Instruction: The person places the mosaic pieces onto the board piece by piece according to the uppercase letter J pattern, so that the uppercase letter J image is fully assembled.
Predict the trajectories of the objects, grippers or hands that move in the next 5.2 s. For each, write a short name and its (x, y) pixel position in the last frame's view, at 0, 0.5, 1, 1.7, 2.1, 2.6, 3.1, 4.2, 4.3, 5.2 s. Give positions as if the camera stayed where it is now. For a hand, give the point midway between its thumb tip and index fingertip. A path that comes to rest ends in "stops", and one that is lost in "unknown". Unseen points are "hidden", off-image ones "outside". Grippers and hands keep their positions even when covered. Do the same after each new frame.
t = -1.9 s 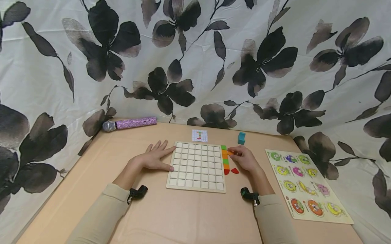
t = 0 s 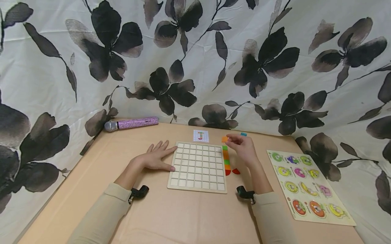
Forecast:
orange square mosaic tile: (225, 140) (212, 135) (202, 133) (198, 138) (197, 141) (196, 146) (194, 149) stops
right hand: (225, 139) (213, 135) (202, 133) (198, 139) (198, 141) (196, 147) (193, 150) (193, 152) (193, 152) (202, 139)

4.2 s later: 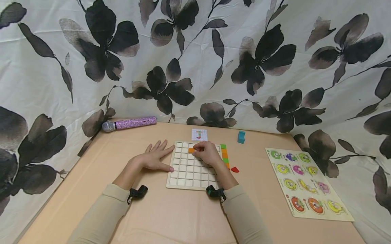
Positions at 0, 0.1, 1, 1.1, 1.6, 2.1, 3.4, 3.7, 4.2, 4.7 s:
right hand: (191, 151) (191, 151) (200, 138) (202, 136) (213, 134) (221, 135) (224, 144) stops

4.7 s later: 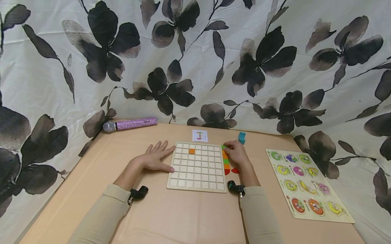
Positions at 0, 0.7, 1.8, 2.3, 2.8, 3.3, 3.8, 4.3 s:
green square mosaic tile: (224, 148) (224, 146) (225, 142) (222, 140) (216, 139) (208, 141) (202, 145) (199, 149)
right hand: (223, 147) (224, 146) (224, 142) (221, 139) (216, 138) (208, 140) (202, 145) (198, 149)

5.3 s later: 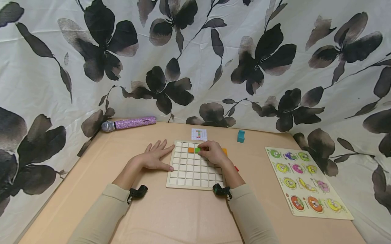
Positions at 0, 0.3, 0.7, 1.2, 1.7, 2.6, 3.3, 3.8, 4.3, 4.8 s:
right hand: (196, 150) (196, 151) (196, 151) (198, 145) (203, 138) (217, 137) (222, 141) (223, 145) (222, 148) (222, 149)

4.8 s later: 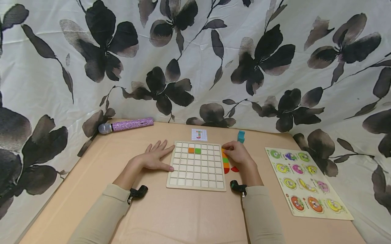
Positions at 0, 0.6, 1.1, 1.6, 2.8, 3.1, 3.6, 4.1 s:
yellow-orange square mosaic tile: (224, 151) (224, 151) (224, 150) (225, 149) (220, 143) (217, 143) (211, 143) (207, 146)
right hand: (222, 150) (222, 150) (222, 150) (225, 147) (220, 142) (217, 142) (211, 143) (207, 147)

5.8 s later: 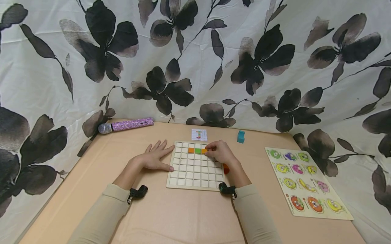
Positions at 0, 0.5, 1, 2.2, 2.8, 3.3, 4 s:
right hand: (204, 152) (204, 152) (204, 152) (215, 142) (221, 147) (222, 152) (222, 155)

